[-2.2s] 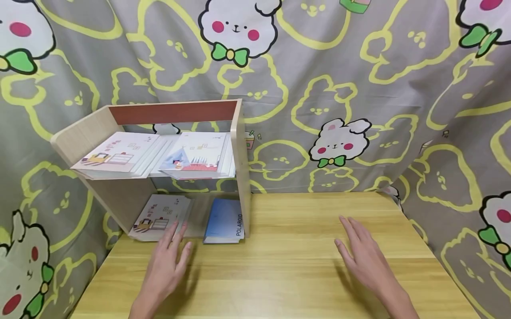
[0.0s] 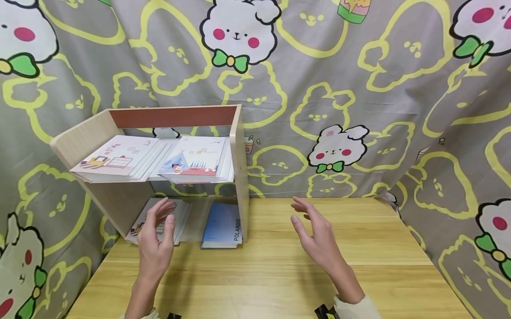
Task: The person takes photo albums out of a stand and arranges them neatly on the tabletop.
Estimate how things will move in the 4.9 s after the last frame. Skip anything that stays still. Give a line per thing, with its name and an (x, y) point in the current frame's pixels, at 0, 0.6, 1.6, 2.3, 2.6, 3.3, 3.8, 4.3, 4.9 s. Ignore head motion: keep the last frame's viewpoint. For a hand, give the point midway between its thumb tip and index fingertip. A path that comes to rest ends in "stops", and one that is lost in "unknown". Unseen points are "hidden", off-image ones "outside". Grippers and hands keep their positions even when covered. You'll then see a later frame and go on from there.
left hand: (168, 209) (163, 205) (159, 199) (156, 193) (156, 190) (153, 183) (155, 176) (159, 170) (163, 167)
right hand: (294, 209) (280, 206) (260, 197) (247, 192) (242, 190) (232, 187) (226, 182) (223, 175) (216, 171)

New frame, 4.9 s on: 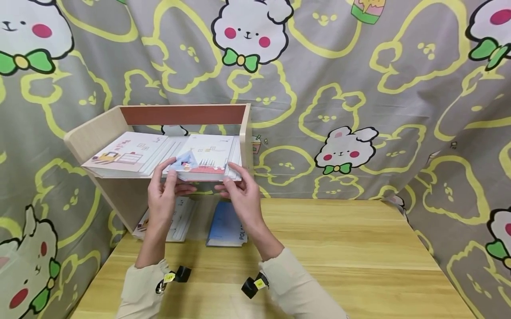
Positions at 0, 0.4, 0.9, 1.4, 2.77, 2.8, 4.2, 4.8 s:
stack of white photo albums with blue tent cover: (204, 156) (204, 156) (204, 158) (204, 157) (202, 165) (202, 165) (197, 172) (197, 174)
left hand: (173, 164) (173, 163) (173, 165) (170, 170) (166, 186) (166, 186) (166, 198) (165, 199)
right hand: (225, 170) (224, 167) (223, 168) (221, 171) (218, 185) (217, 185) (220, 194) (226, 190)

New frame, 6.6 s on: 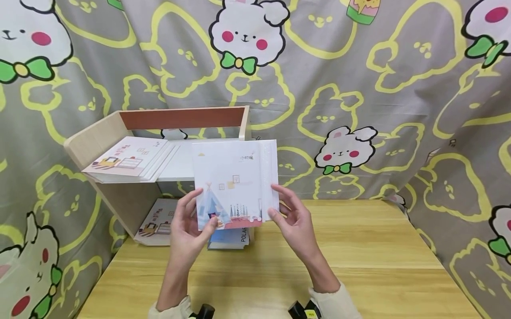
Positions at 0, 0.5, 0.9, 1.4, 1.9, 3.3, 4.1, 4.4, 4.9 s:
stack of white photo albums with blue tent cover: (236, 183) (249, 186) (257, 189) (264, 190) (272, 190) (299, 184) (316, 183) (317, 182) (329, 185)
left hand: (208, 206) (220, 209) (228, 210) (236, 211) (245, 210) (273, 200) (291, 199) (293, 199) (304, 201)
right hand: (271, 200) (284, 203) (291, 205) (298, 205) (306, 204) (332, 199) (351, 199) (352, 199) (365, 201)

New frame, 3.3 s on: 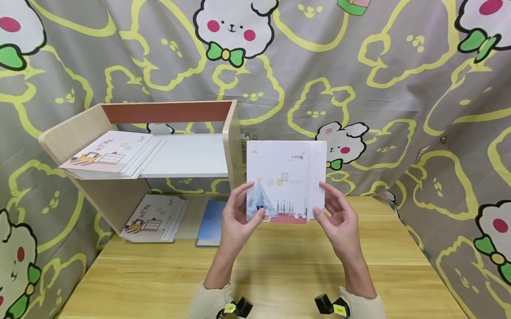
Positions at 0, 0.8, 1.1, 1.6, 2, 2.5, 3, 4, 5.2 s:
stack of white photo albums with blue tent cover: (285, 182) (303, 181) (304, 180) (316, 184) (327, 184) (330, 186) (332, 187) (328, 193) (327, 199)
left hand: (258, 198) (277, 197) (279, 197) (290, 199) (300, 201) (305, 201) (308, 202) (306, 209) (308, 212)
right hand: (319, 198) (338, 198) (339, 197) (352, 200) (363, 201) (365, 202) (366, 202) (360, 206) (357, 211)

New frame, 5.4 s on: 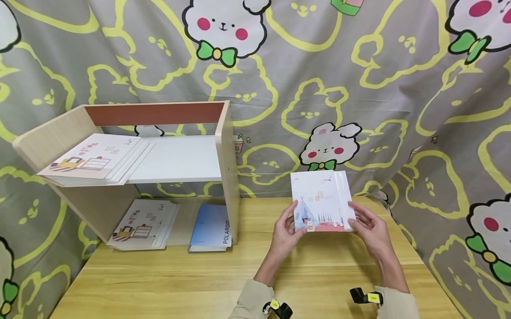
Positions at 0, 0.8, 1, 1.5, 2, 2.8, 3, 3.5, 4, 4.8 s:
stack of white photo albums with blue tent cover: (322, 201) (321, 204) (321, 205) (320, 207) (318, 210) (318, 213) (318, 214) stops
left hand: (303, 216) (303, 219) (303, 220) (302, 222) (301, 223) (301, 225) stops
right hand: (351, 213) (350, 215) (350, 215) (348, 218) (347, 219) (347, 222) stops

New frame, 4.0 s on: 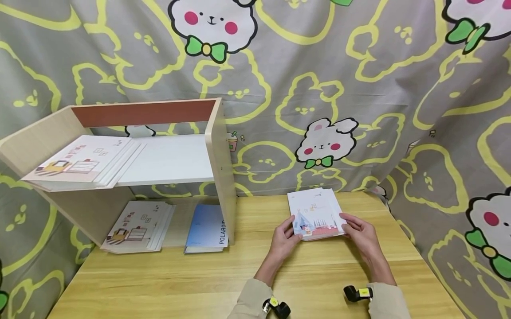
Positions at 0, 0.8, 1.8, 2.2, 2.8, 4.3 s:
left hand: (299, 226) (299, 228) (299, 228) (299, 229) (297, 228) (294, 216)
right hand: (344, 220) (344, 223) (346, 228) (346, 229) (345, 226) (346, 210)

